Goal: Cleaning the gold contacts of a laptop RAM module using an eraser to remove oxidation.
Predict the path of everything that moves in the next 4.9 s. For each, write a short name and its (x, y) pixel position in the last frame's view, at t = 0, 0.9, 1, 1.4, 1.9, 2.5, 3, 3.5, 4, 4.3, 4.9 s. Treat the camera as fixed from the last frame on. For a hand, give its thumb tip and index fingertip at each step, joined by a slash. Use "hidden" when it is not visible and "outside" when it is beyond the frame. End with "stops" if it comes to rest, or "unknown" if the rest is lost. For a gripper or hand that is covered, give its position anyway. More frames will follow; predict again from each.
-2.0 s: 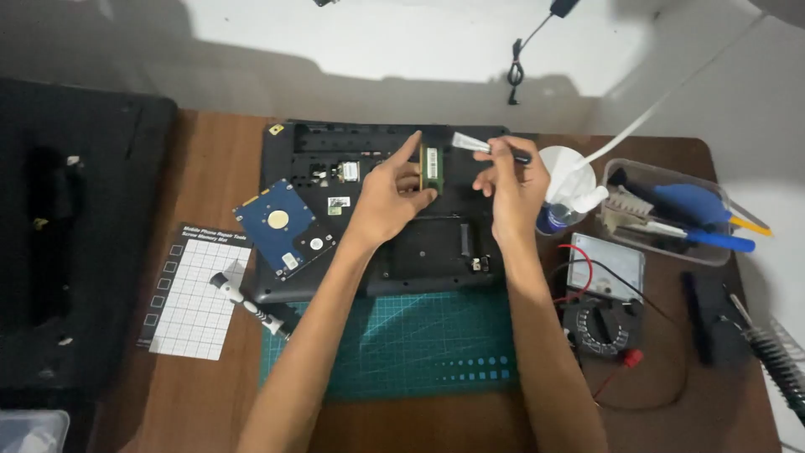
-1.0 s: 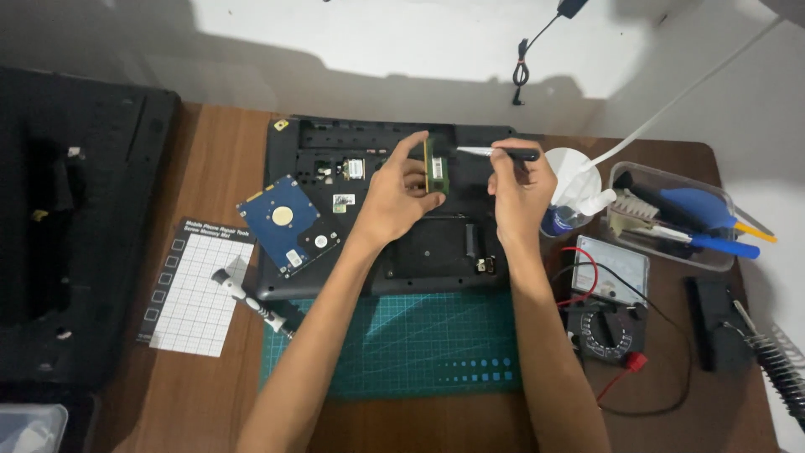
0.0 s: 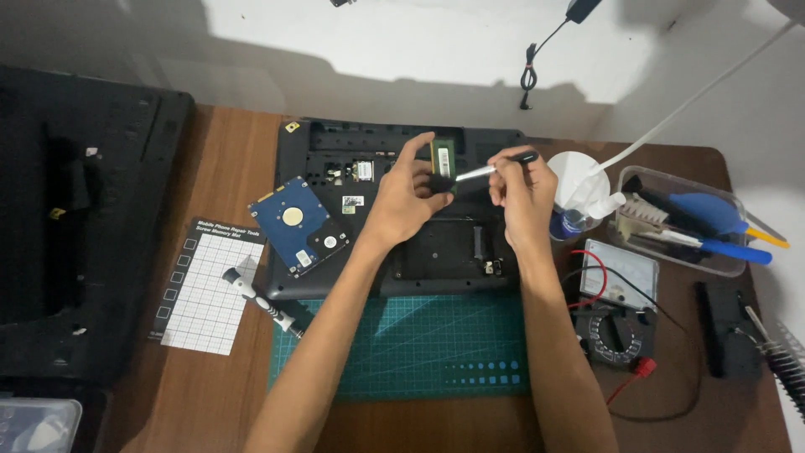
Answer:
small black and silver brush: (485, 171) (502, 148) (496, 159) (491, 163) (482, 169) (483, 165) (478, 180) (489, 153) (496, 170) (508, 156) (502, 155)
left hand: (450, 201)/(433, 136) (445, 198)/(430, 133) (445, 197)/(430, 132) (437, 195)/(430, 131) (422, 162)/(428, 128) (425, 151)/(425, 133) (424, 154)/(429, 136) (427, 159)/(431, 138) (427, 157)/(434, 139) (436, 154)/(443, 136) (425, 157)/(432, 140)
right hand: (499, 158)/(491, 162) (538, 144)/(513, 143) (526, 143)/(506, 152) (511, 142)/(498, 154) (499, 146)/(487, 158) (504, 145)/(489, 156) (494, 149)/(481, 168) (513, 141)/(496, 150) (518, 142)/(500, 153) (552, 141)/(513, 143) (538, 141)/(506, 147)

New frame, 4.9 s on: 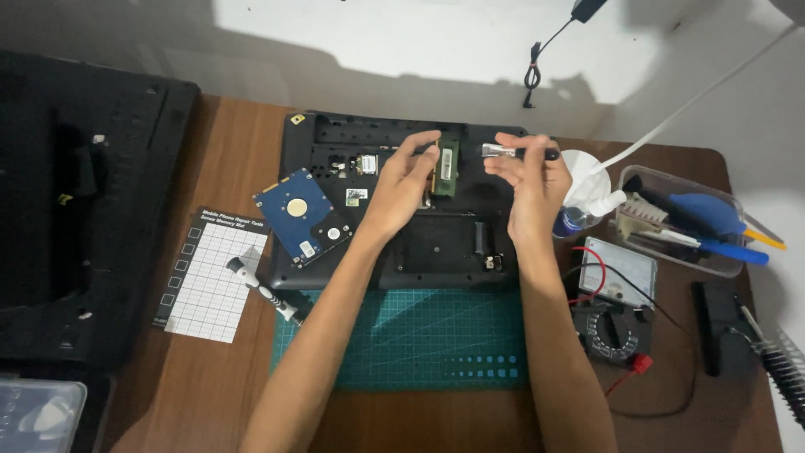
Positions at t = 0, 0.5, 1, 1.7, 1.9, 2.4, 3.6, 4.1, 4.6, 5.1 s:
small black and silver brush: (507, 151) (518, 146) (502, 145) (493, 148) (490, 163) (500, 162) (491, 160) (505, 153) (487, 164) (488, 151)
left hand: (431, 150)/(438, 134) (432, 152)/(440, 138) (436, 151)/(442, 136) (432, 146)/(442, 133) (431, 144)/(445, 134) (430, 145)/(442, 133) (433, 147)/(442, 132) (444, 183)/(443, 130) stops
right hand: (543, 138)/(512, 144) (587, 143)/(538, 137) (545, 137)/(509, 141) (511, 142)/(506, 138) (504, 142)/(499, 146) (521, 139)/(515, 143) (507, 144)/(495, 139) (505, 144)/(502, 142) (488, 149)/(487, 152) (498, 143)/(489, 143)

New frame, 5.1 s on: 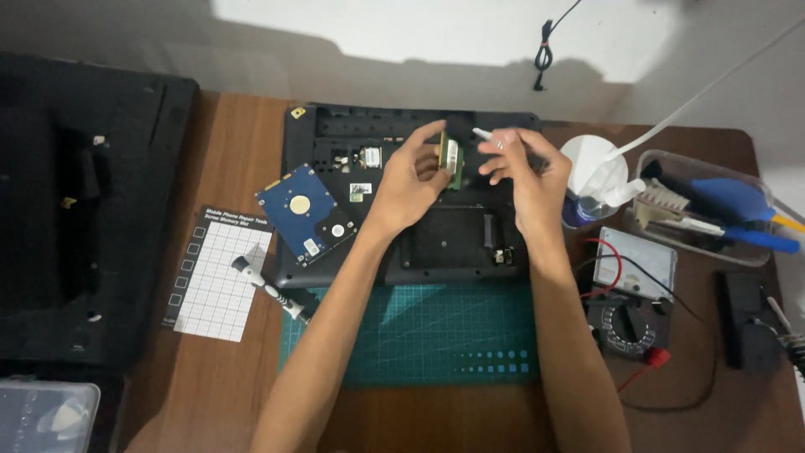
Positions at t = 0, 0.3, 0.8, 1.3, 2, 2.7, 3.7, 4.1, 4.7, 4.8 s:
green laptop RAM module: (452, 160) (451, 158) (451, 159) (454, 162) (452, 159) (443, 159) (435, 146) (437, 148) (437, 154) (442, 154)
small black and silver brush: (496, 141) (492, 150) (509, 151) (501, 148) (502, 150) (498, 150) (477, 166) (500, 145) (501, 155) (490, 170)
left hand: (449, 176)/(447, 123) (451, 174)/(448, 122) (448, 174)/(446, 118) (452, 176)/(444, 116) (441, 166)/(442, 118) (420, 125)/(441, 115) (414, 128)/(432, 114) (425, 135)/(431, 111) (430, 137)/(433, 113) (431, 137)/(434, 113)
right hand: (506, 132)/(496, 133) (485, 146)/(487, 141) (534, 124)/(504, 138) (509, 128)/(495, 136) (502, 136)/(504, 143) (486, 146)/(492, 142) (470, 154)/(475, 181) (500, 137)/(501, 142) (500, 154)/(491, 146) (483, 168)/(478, 166)

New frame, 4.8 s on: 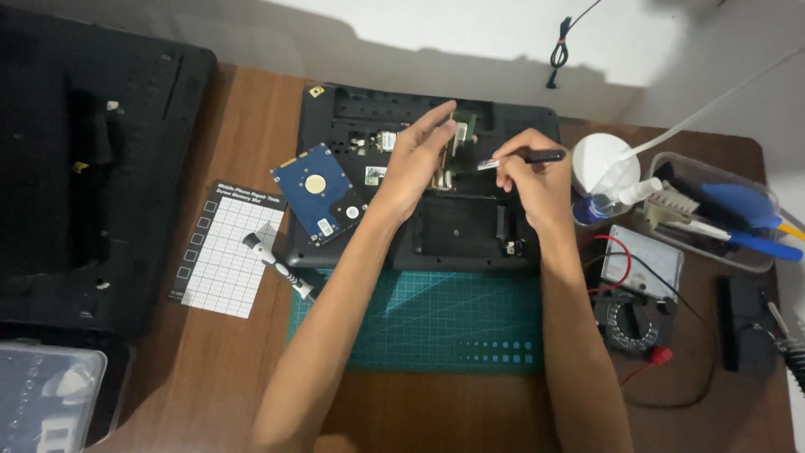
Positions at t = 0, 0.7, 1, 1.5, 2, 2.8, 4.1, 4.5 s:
small black and silver brush: (507, 161) (508, 156) (525, 131) (515, 138) (542, 134) (525, 133) (543, 143) (536, 144)
left hand: (452, 124)/(454, 101) (455, 130)/(462, 106) (464, 162)/(459, 106) (462, 167)/(458, 102) (462, 164)/(459, 103) (452, 136)/(460, 124) (481, 136)/(475, 110) (477, 155)/(480, 131)
right hand: (500, 158)/(495, 156) (502, 157)/(496, 149) (521, 130)/(526, 122) (523, 133)/(517, 133) (561, 119)/(537, 130) (547, 123)/(526, 126) (570, 126)/(537, 140) (570, 128)/(534, 137)

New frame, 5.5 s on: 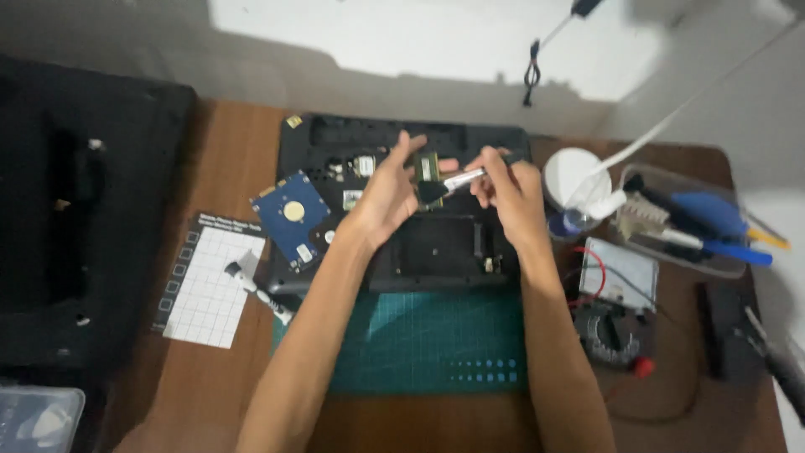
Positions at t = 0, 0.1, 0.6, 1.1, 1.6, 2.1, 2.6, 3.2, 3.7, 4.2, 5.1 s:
small black and silver brush: (469, 176) (474, 165) (465, 184) (471, 165) (481, 156) (485, 159) (487, 155) (474, 177) (478, 158) (471, 190) (474, 172)
left hand: (403, 131)/(425, 139) (402, 133)/(425, 139) (410, 137)/(439, 143) (423, 139)/(446, 140) (421, 142)/(430, 138) (421, 140)/(436, 138) (431, 170)/(439, 135) (421, 164)/(436, 142) (421, 162)/(434, 136) (410, 144)/(434, 136) (410, 140)/(436, 137)
right hand: (487, 151)/(466, 171) (496, 146)/(471, 160) (477, 154)/(459, 172) (490, 151)/(471, 157) (484, 154)/(482, 149) (491, 149)/(480, 153) (493, 146)/(481, 144) (477, 161)/(469, 171) (473, 164)/(471, 151) (483, 151)/(465, 189) (479, 153)/(473, 164)

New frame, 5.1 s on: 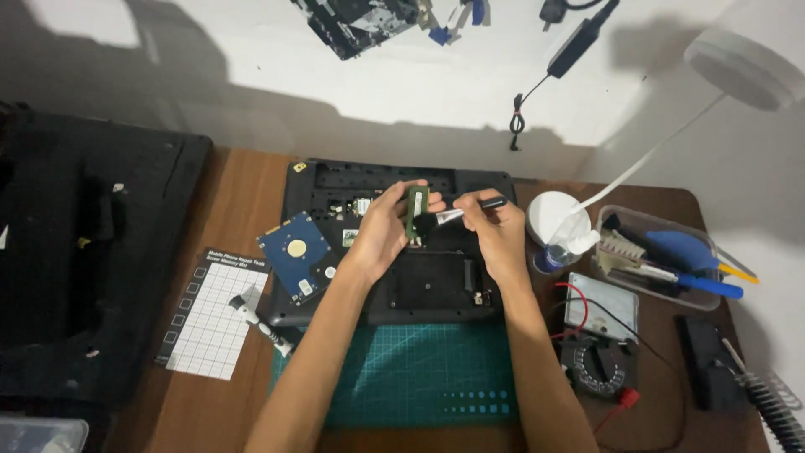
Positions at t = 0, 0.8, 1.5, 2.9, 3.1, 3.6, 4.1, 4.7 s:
small black and silver brush: (460, 213) (456, 221) (451, 228) (450, 208) (446, 206) (485, 182) (480, 193) (478, 191)
left hand: (402, 184)/(426, 181) (401, 182)/(424, 174) (404, 194)/(424, 178) (404, 182)/(426, 179) (403, 183)/(423, 178) (411, 206)/(410, 178) (417, 223)/(404, 175) (422, 224)/(414, 178)
right hand: (464, 196)/(459, 206) (458, 205)/(455, 210) (446, 232)/(449, 227) (457, 204)/(456, 198) (451, 208)/(451, 199) (500, 184)/(492, 180) (497, 188)/(483, 185) (516, 187)/(483, 181)

